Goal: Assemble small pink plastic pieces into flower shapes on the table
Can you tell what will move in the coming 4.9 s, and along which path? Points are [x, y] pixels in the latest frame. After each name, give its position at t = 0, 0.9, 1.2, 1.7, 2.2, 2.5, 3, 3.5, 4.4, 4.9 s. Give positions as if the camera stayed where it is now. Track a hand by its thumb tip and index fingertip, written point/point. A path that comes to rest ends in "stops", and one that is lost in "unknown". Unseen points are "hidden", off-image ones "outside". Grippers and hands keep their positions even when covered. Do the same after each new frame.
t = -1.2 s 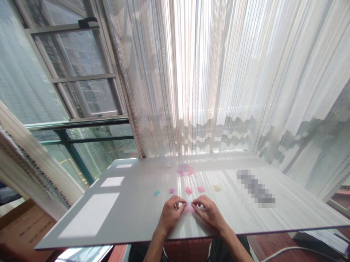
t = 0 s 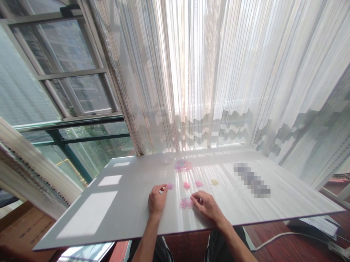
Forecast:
left hand: [166, 186]/[167, 186] [170, 190]/[171, 184] [171, 190]/[173, 184] [184, 199]/[186, 195] [184, 199]/[185, 199] [184, 199]/[185, 199] [190, 200]/[191, 195] stops

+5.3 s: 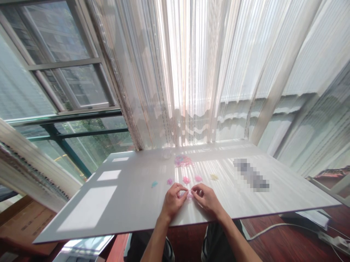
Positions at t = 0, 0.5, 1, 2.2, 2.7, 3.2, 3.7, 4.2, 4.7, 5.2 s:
left hand: [187, 193]/[189, 192] [187, 192]/[189, 192] [182, 186]/[182, 186] [182, 179]/[182, 181] [181, 181]/[181, 182] [176, 196]/[182, 193] [180, 204]/[182, 200] [182, 199]/[184, 201] [183, 194]/[184, 196] [188, 194]/[188, 195]
right hand: [192, 191]/[192, 193] [192, 191]/[191, 191] [194, 190]/[193, 193] [194, 189]/[193, 192] [194, 189]/[192, 193] [191, 196]/[189, 194] stops

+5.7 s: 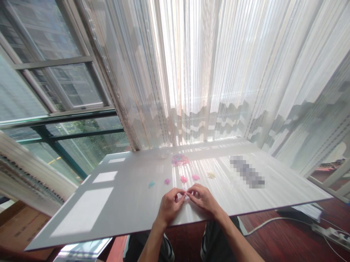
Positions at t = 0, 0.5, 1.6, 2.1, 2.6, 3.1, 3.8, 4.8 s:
left hand: [185, 196]/[185, 194] [184, 195]/[185, 195] [185, 194]/[185, 193] [185, 193]/[185, 193] [185, 193]/[185, 193] [184, 192]/[183, 192] [184, 193]/[185, 192] [163, 182]/[164, 182]

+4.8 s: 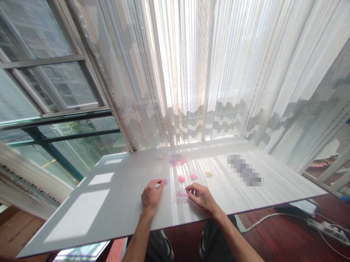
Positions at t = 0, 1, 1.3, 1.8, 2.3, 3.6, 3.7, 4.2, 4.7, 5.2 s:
left hand: [161, 182]/[162, 182] [183, 196]/[183, 191] [182, 195]/[184, 193] [182, 194]/[182, 193] [181, 193]/[182, 192] [177, 181]/[179, 180] [176, 182]/[177, 182] [177, 196]/[178, 196] [179, 198]/[180, 199] [176, 200]/[178, 200]
right hand: [188, 192]/[185, 192] [187, 192]/[185, 193] [186, 192]/[186, 192] [186, 194]/[185, 194] [186, 193]/[185, 194] [188, 190]/[187, 193] [188, 190]/[187, 193] [188, 192]/[186, 192] [187, 194]/[186, 195] [186, 200]/[184, 198]

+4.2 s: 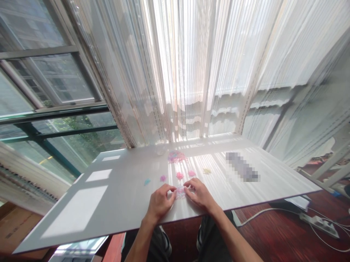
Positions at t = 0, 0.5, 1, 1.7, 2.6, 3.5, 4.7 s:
right hand: [186, 189]/[184, 189] [185, 191]/[184, 192] [184, 197]/[182, 195] [183, 197]/[183, 196] [184, 195]/[183, 195] [184, 192]/[184, 193] [183, 192]/[183, 193]

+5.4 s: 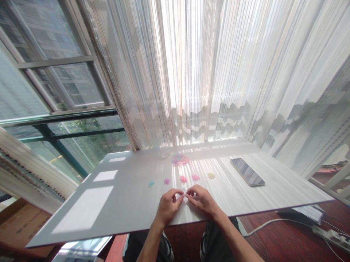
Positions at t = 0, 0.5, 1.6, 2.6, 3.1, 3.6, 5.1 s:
left hand: [183, 196]/[184, 196] [182, 195]/[183, 195] [148, 184]/[149, 182] [149, 186]/[150, 183] [171, 190]/[171, 186] [183, 195]/[184, 194] [183, 195]/[183, 195]

